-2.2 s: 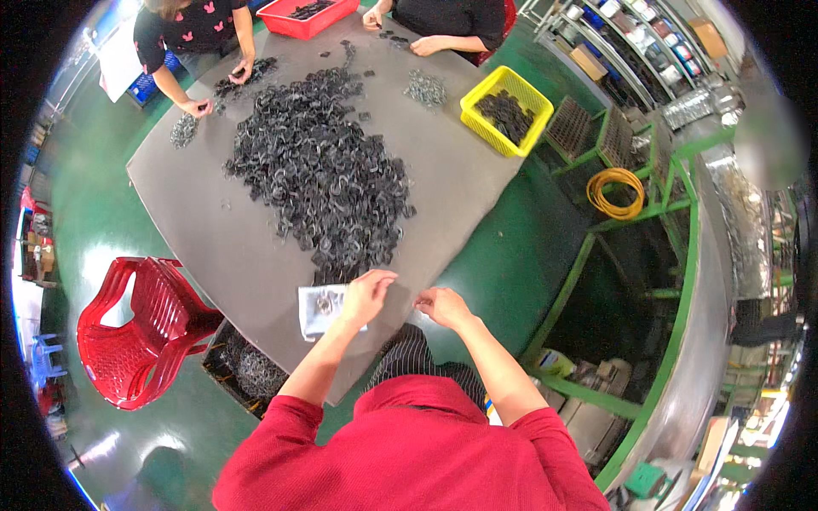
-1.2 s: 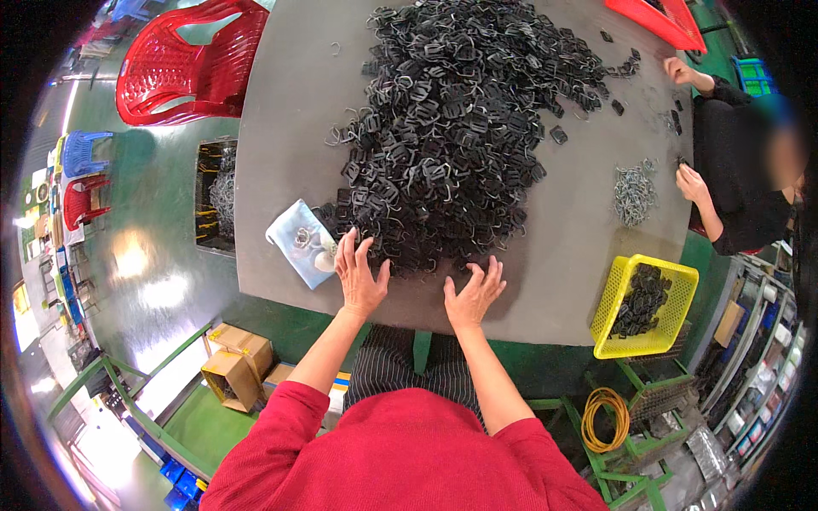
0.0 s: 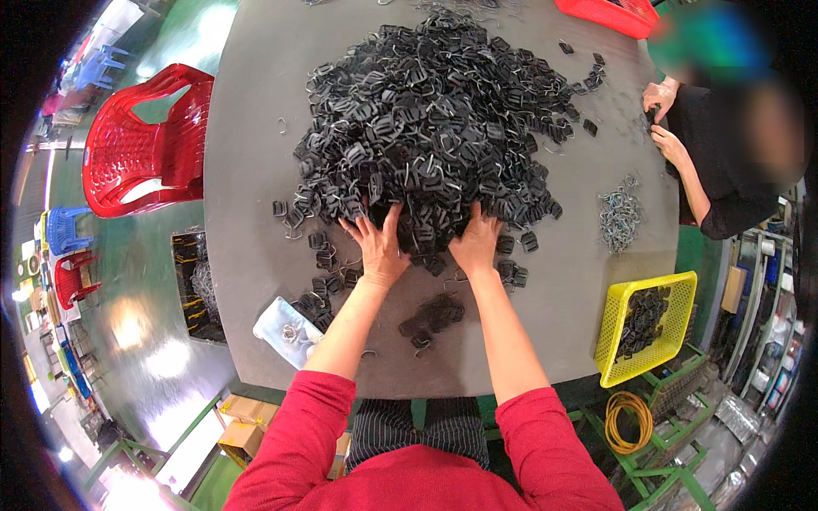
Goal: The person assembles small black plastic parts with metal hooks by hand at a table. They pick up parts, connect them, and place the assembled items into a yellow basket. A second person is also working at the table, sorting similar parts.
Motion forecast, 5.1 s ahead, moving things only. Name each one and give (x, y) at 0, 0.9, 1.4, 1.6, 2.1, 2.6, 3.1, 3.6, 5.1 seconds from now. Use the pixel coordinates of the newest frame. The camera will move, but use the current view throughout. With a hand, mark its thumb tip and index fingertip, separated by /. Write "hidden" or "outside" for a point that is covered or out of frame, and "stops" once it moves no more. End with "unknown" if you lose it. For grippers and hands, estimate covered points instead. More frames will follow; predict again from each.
bunch of silver metal hooks: (620, 217) (620, 217) (620, 217) (618, 223) (600, 263) (600, 263) (600, 263) (605, 260) (553, 290)
large pile of black plastic parts: (428, 134) (442, 109) (431, 119) stops
black plastic buckle: hidden hidden hidden (562, 286) (525, 268) (538, 269) (540, 250) hidden hidden
left hand: (405, 247)/(392, 202) (426, 178)/(409, 168) (626, 181)/(628, 160) (632, 207)/(634, 197) (589, 180)/(588, 172) (539, 269)/(546, 261) (539, 242)/(540, 234) (506, 225)/(527, 208) (574, 297)/(586, 299)
right hand: (456, 236)/(475, 200) (527, 208)/(521, 197) (534, 255)/(535, 240) (564, 272)/(569, 269) (527, 262)/(534, 242) (538, 261)/(546, 243) (542, 275)/(546, 260) (591, 254)/(604, 245) (596, 348)/(611, 333)

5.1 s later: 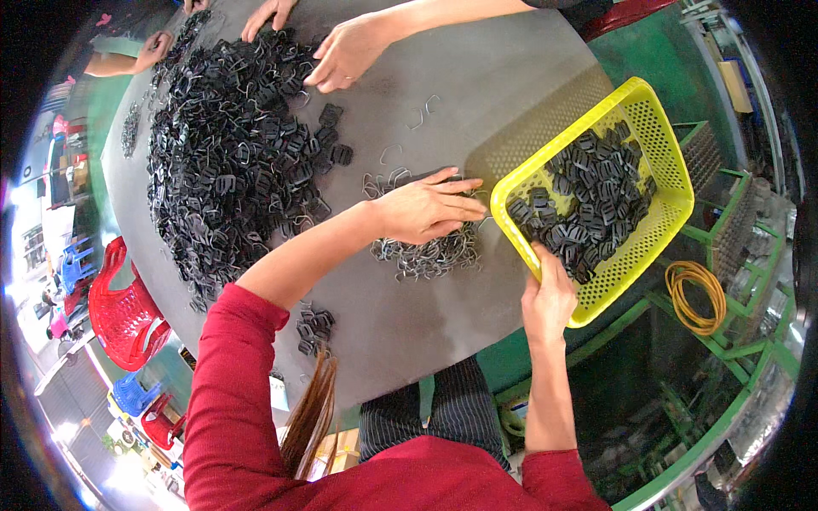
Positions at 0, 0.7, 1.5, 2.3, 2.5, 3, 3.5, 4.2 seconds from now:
yellow plastic basket: (592, 199) (603, 188) (598, 181) stops
bunch of silver metal hooks: (428, 233) (425, 232) (425, 232) (435, 228) (446, 238) (364, 267) (182, 372) (215, 371)
left hand: (456, 227)/(480, 218) (442, 136)/(456, 105) (383, 194)/(395, 156) (420, 228)/(425, 203) (438, 232)/(441, 206) (330, 263)/(325, 227) (164, 379)/(156, 363) (217, 378)/(219, 369)
right hand: (540, 271)/(546, 242) (634, 289)/(623, 281) (652, 294)/(643, 271) (437, 229)/(442, 205) (462, 227)/(459, 204) (366, 245)/(356, 217) (165, 365)/(161, 352) (219, 378)/(221, 369)

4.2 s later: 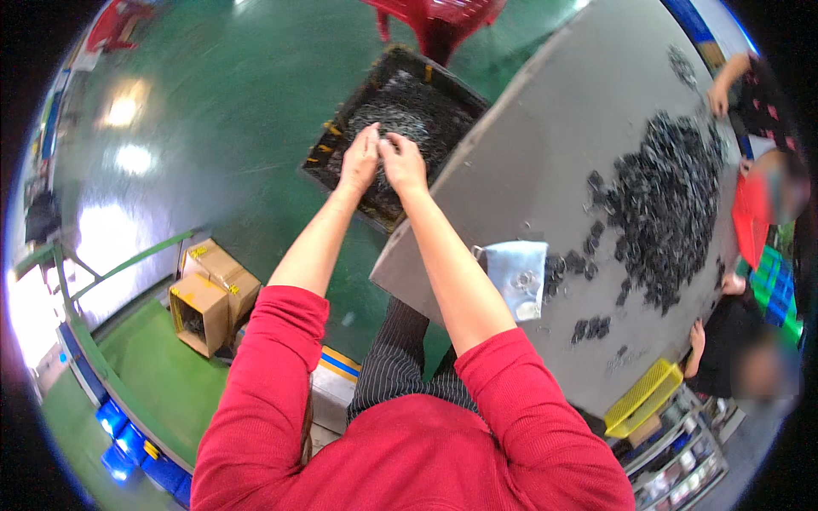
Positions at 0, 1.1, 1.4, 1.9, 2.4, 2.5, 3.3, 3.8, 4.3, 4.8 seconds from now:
light blue patterned pouch: (516, 277) (488, 305) (511, 340) (504, 349) (492, 360) (497, 362) (428, 363) (346, 328) stops
small scatter of metal hooks: (620, 358) (620, 358) (620, 358) (620, 358) (609, 356) (610, 353) (544, 294) (515, 244) (508, 248) (521, 251)
left hand: (373, 132)/(375, 125) (459, 287)/(456, 269) (488, 322)/(488, 303) (482, 341)/(482, 323) (474, 354)/(474, 336) (482, 355)/(481, 337) (404, 362)/(398, 341) (317, 323)/(314, 303) stops
right hand: (383, 141)/(390, 136) (625, 308)/(637, 302) (617, 330)/(626, 325) (612, 300)/(628, 290) (625, 330)/(639, 325) (615, 320)/(629, 314) (548, 283)/(571, 274) (534, 248)/(560, 243) (532, 205)/(558, 194) (533, 275)/(561, 271)

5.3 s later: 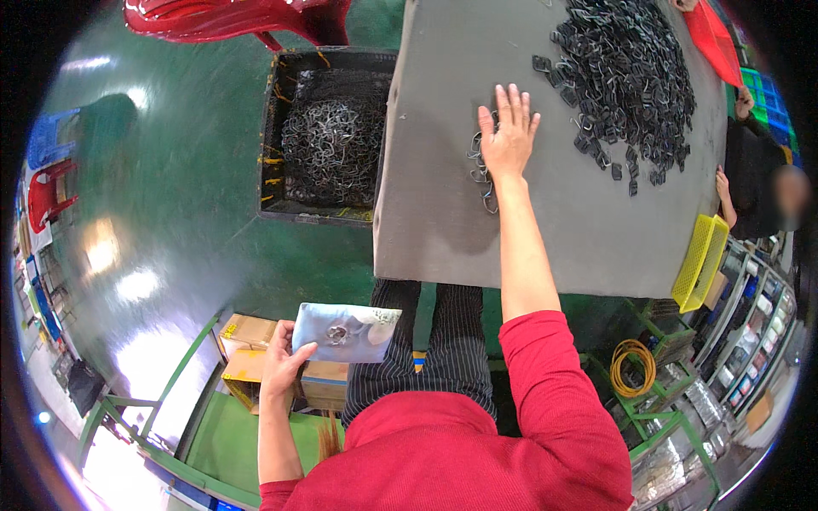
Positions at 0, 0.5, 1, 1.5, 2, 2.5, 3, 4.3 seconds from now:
light blue patterned pouch: (345, 333) (329, 338) (335, 340) (464, 308) (517, 235) (527, 235) stops
small scatter of metal hooks: (487, 164) (320, 130) (320, 130) hidden hidden hidden hidden hidden
left hand: (316, 346)/(303, 330) (305, 351)/(292, 336) (308, 350)/(295, 337) (400, 308)/(390, 284) (483, 270)/(480, 251) (530, 75)/(539, 51) (619, 173)/(611, 157) (638, 180)/(638, 169)
right hand: (482, 111)/(500, 90) (415, 137)/(434, 108) (317, 167)/(331, 128) (488, 330)/(475, 294) (514, 260)/(512, 242) (608, 161)/(628, 147) (620, 172)/(621, 165) (659, 206)/(657, 203)

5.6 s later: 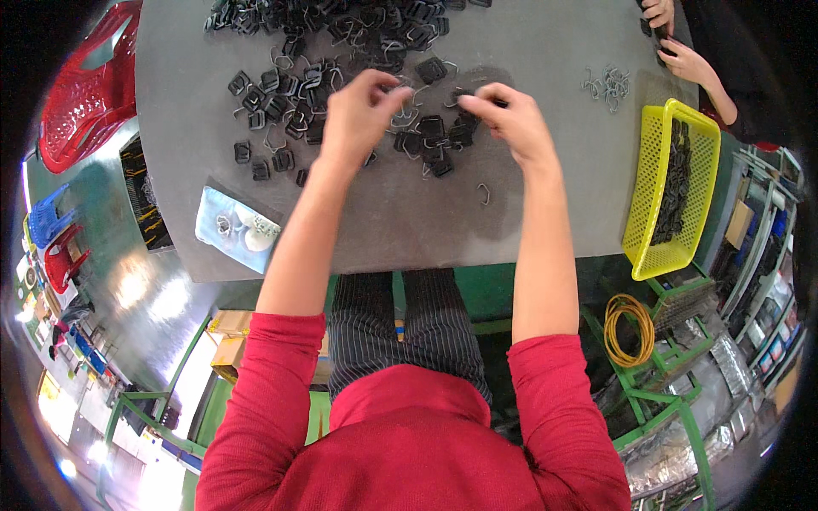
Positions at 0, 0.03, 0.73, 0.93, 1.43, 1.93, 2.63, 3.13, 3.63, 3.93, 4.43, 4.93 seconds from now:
handful of black plastic buckles: hidden hidden (435, 66) (429, 78) (460, 108) (509, 145) (507, 167) (693, 200) hidden hidden hidden hidden
handful of black plastic buckles: (492, 102) (506, 128) (483, 138) (494, 134) (533, 149) (556, 194) (575, 205) (687, 215) hidden hidden hidden hidden
handful of black plastic buckles: hidden hidden hidden hidden hidden hidden hidden hidden hidden hidden (288, 86) (305, 102)
handful of black plastic buckles: hidden hidden hidden hidden hidden hidden hidden hidden hidden (458, 129) (442, 100) (480, 108)
left hand: (412, 100)/(400, 90) (422, 105)/(406, 93) (443, 81)/(422, 59) (431, 85)/(419, 77) (484, 86)/(485, 93) (524, 124)/(525, 124) (529, 155)/(531, 151) (702, 217)/(690, 159) (401, 143)/(390, 128) (356, 113)/(354, 105) (282, 80)/(282, 71) (308, 72)/(327, 80)
right hand: (473, 107)/(479, 105) (488, 108)/(491, 109) (464, 141)/(471, 126) (476, 135)/(483, 130) (527, 147)/(532, 151) (556, 180)/(556, 185) (566, 196)/(566, 201) (689, 196)/(702, 201) (436, 169)/(452, 163) (460, 136)/(475, 138) (445, 104)/(448, 92) (475, 68)/(476, 77)

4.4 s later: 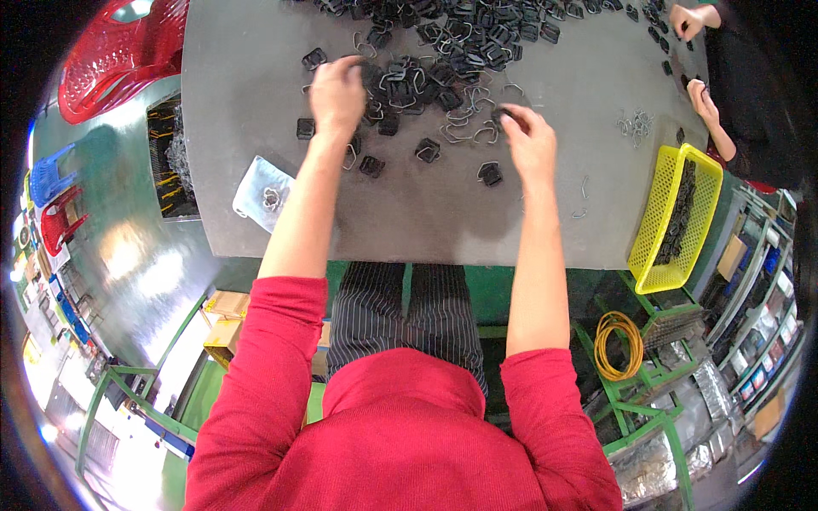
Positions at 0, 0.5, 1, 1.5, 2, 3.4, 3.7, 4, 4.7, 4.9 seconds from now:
handful of black plastic buckles: (362, 74) (385, 94) (383, 95) (421, 94) (431, 105) (442, 102) (377, 122) (293, 67) (289, 90) (335, 86)
handful of black plastic buckles: (501, 116) (533, 129) (545, 121) (523, 85) (512, 96) (515, 119) (516, 119) (401, 46) (351, 38) (350, 48)
left hand: (358, 67)/(357, 58) (395, 66)/(407, 78) (398, 84)/(398, 87) (437, 95)/(423, 91) (453, 109)/(433, 103) (451, 113)/(434, 87) (382, 105)/(388, 100) (314, 50)/(311, 58) (311, 78)/(304, 89) (344, 90)/(327, 92)
right hand: (504, 120)/(506, 110) (536, 95)/(531, 101) (543, 117)/(544, 118) (518, 89)/(525, 89) (504, 92)/(506, 94) (508, 118)/(514, 110) (500, 117)/(499, 116) (382, 48)/(395, 48) (344, 37)/(359, 30) (345, 48)/(360, 32)

